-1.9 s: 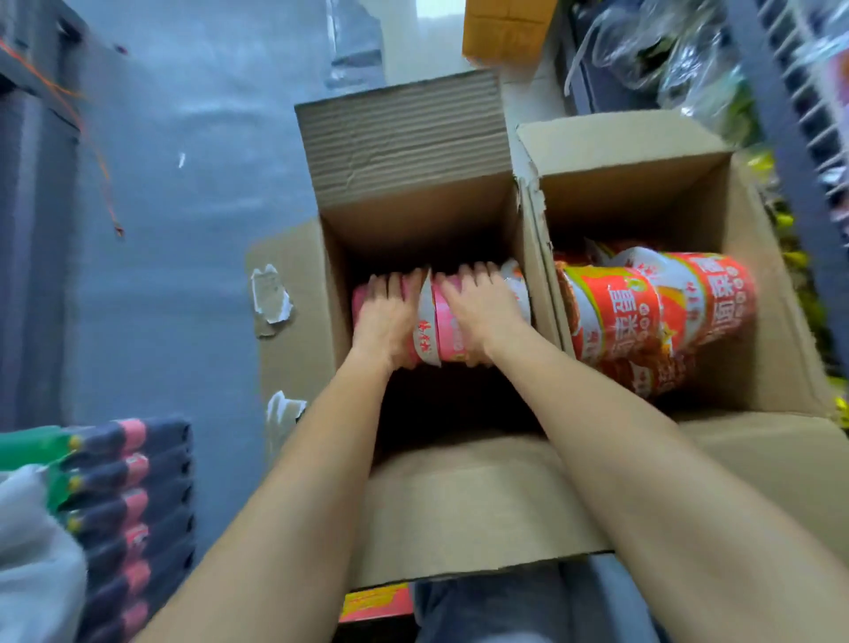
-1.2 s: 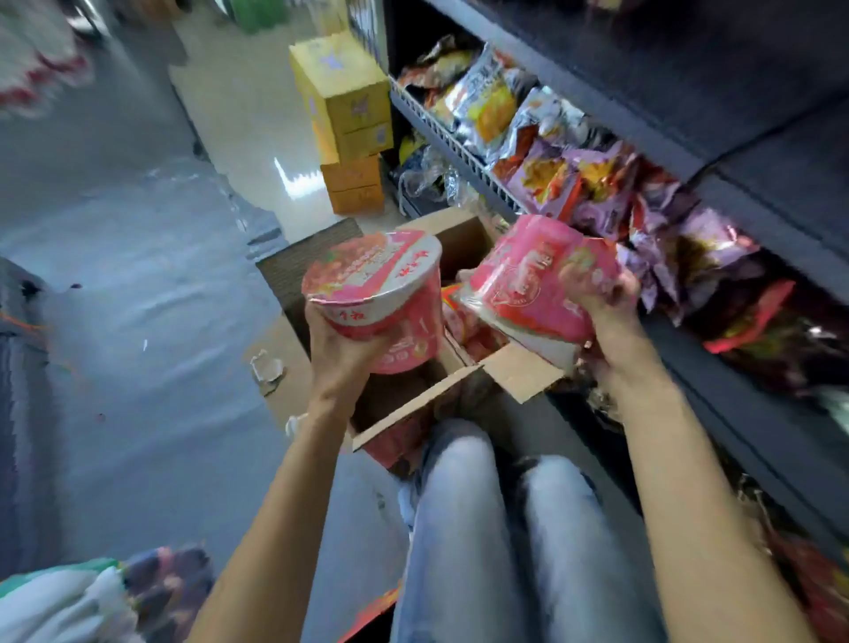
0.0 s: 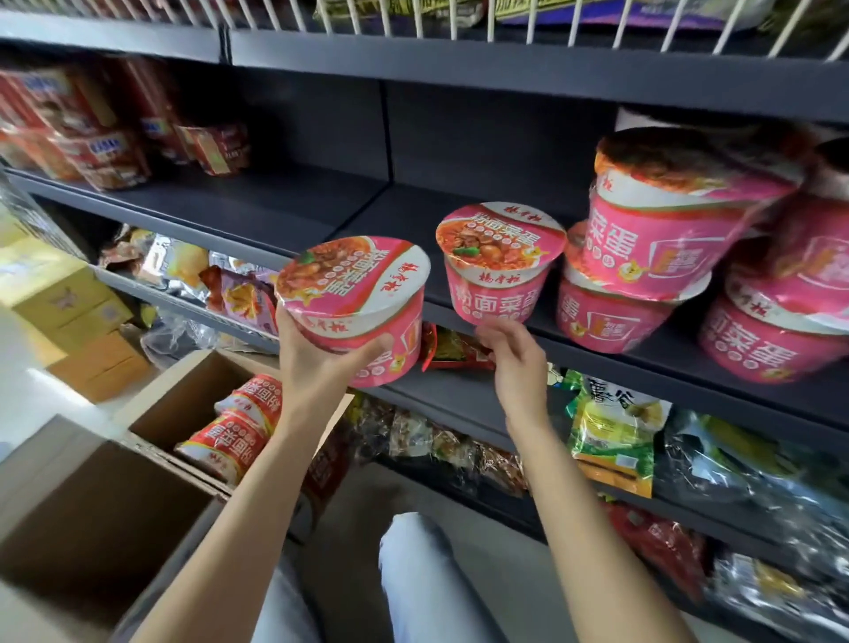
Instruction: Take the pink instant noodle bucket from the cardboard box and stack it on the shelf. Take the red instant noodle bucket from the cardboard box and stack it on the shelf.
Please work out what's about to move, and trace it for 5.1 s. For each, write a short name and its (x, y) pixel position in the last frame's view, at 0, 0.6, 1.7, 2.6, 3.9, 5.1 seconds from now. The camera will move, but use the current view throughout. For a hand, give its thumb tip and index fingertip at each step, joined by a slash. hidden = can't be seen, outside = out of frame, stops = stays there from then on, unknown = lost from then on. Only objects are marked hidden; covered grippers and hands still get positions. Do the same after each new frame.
pink instant noodle bucket: (356, 305) (374, 278) (535, 148) hidden hidden hidden
pink instant noodle bucket: (499, 259) (508, 209) (510, 229) hidden hidden hidden
red instant noodle bucket: (256, 402) (256, 402) (256, 402) (253, 399) (264, 364) (266, 370)
red instant noodle bucket: (223, 447) (223, 447) (223, 447) (222, 435) (216, 437) (250, 415)
left hand: (393, 339)/(316, 285) (404, 315)/(336, 258) (486, 190)/(483, 174) (215, 440)/(189, 420) (255, 420)/(264, 399) (243, 407)/(240, 422)
right hand: (495, 330)/(482, 319) (456, 313)/(453, 260) (488, 245)/(507, 201) (246, 404)/(223, 391) (246, 376)/(281, 346) (260, 380)/(288, 356)

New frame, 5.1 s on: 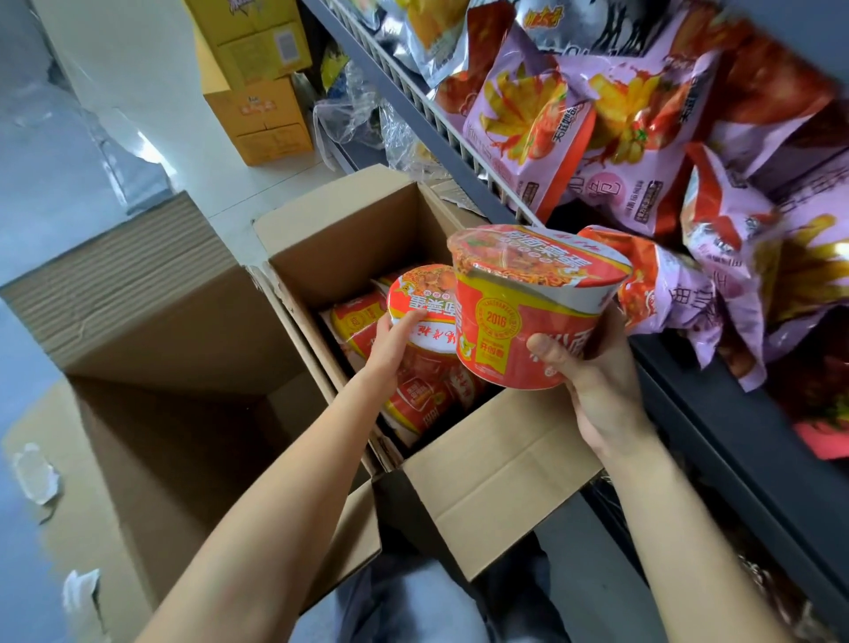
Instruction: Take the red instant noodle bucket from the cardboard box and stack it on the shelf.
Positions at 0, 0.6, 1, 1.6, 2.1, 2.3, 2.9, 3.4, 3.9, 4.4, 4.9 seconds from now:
red instant noodle bucket: (531, 305) (806, 408) hidden hidden hidden hidden hidden hidden hidden hidden hidden
red instant noodle bucket: (428, 316) (357, 219) hidden hidden hidden outside outside stops
red instant noodle bucket: hidden hidden hidden hidden hidden hidden hidden (412, 296) (413, 297) (410, 281) (462, 189)
red instant noodle bucket: hidden hidden hidden hidden hidden hidden hidden (361, 328) (361, 328) (361, 328) (382, 324)
left hand: (429, 306)/(408, 313) (270, 234)/(260, 218) unknown

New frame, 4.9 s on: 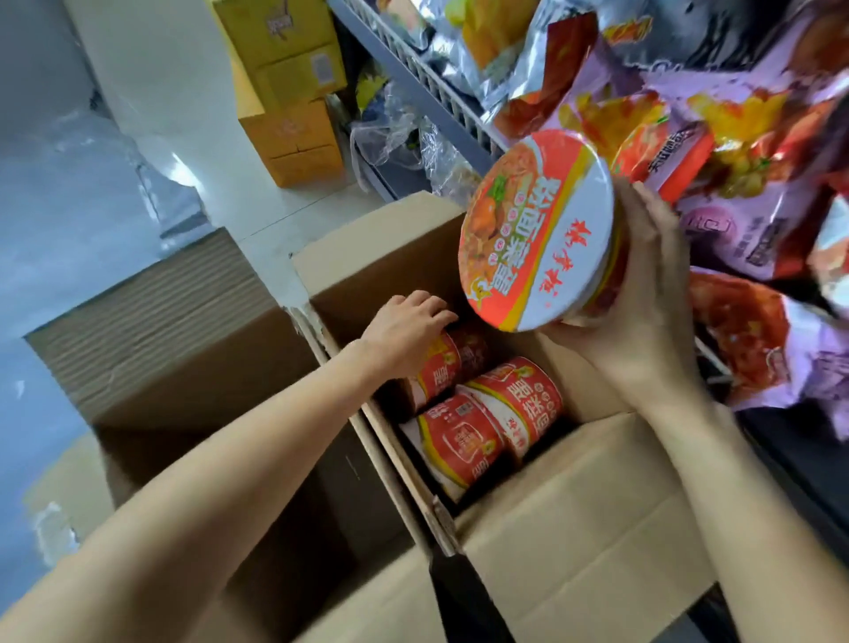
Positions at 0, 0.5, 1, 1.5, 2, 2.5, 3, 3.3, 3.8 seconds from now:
red instant noodle bucket: (547, 232) (547, 236) (596, 220) hidden hidden hidden hidden hidden hidden
red instant noodle bucket: (427, 365) (438, 371) (440, 330) (436, 349) hidden hidden hidden hidden hidden
left hand: (431, 347)/(463, 302) (444, 379)/(464, 370) (418, 393)/(437, 269) unknown
right hand: (528, 299)/(619, 190) (528, 301)/(623, 202) (539, 317)/(701, 183) unknown

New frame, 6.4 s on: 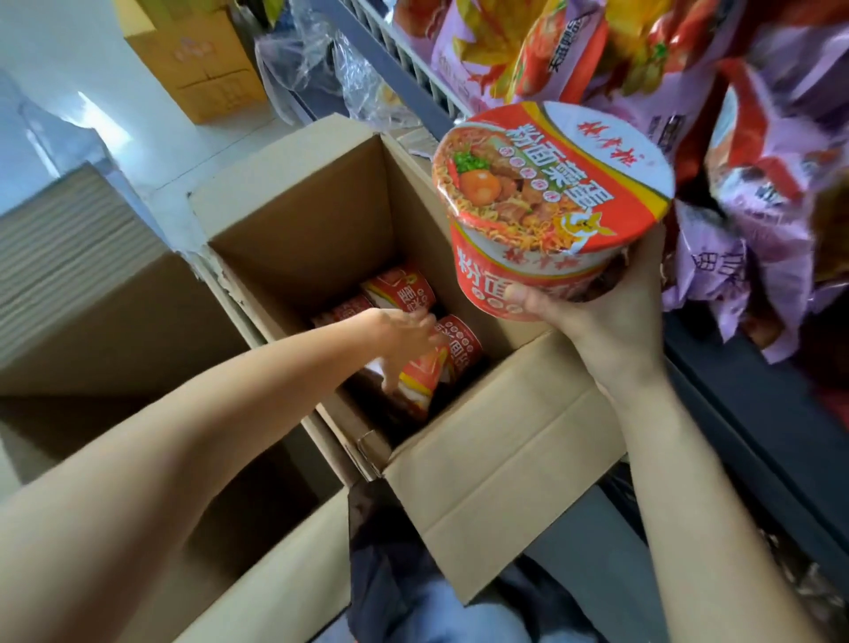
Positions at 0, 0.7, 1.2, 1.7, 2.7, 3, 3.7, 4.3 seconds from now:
red instant noodle bucket: (411, 371) (636, 258) hidden hidden hidden hidden hidden hidden

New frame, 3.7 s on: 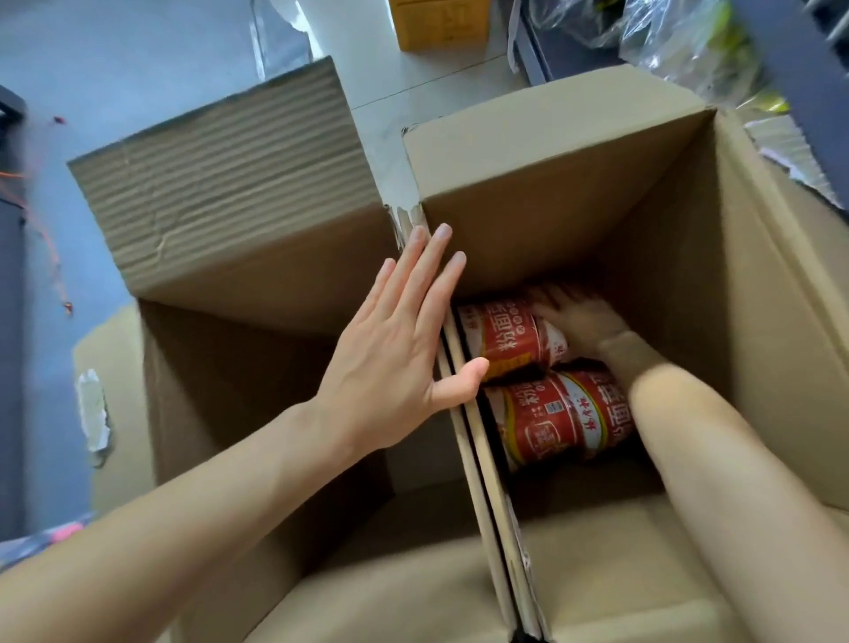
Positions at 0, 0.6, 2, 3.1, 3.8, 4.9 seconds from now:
red instant noodle bucket: (500, 334) (500, 334) hidden (503, 344) (520, 324) hidden
right hand: (547, 363)/(523, 296) (557, 358)/(536, 282) unknown

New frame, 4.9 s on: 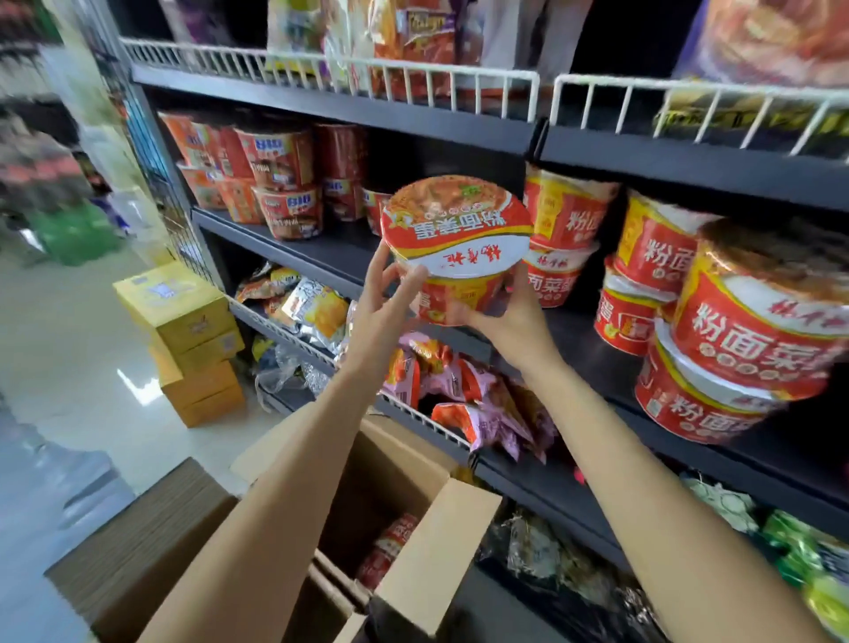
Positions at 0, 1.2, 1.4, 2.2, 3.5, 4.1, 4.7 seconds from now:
red instant noodle bucket: (455, 245) (473, 195) stops
red instant noodle bucket: (398, 537) (398, 537) (398, 537) (402, 531) (339, 484) (391, 329) (489, 293)
left hand: (428, 265)/(398, 234) (325, 417)/(325, 408) (301, 495)/(276, 479) (297, 520)/(254, 496) (297, 516)/(256, 494) (384, 389)/(338, 332) (476, 319)/(439, 283)
right hand: (444, 302)/(492, 246) (396, 402)/(384, 405) (368, 473)/(358, 470) (395, 562)/(386, 522) (360, 511)/(328, 458) (381, 376)/(428, 314) (489, 313)/(534, 280)

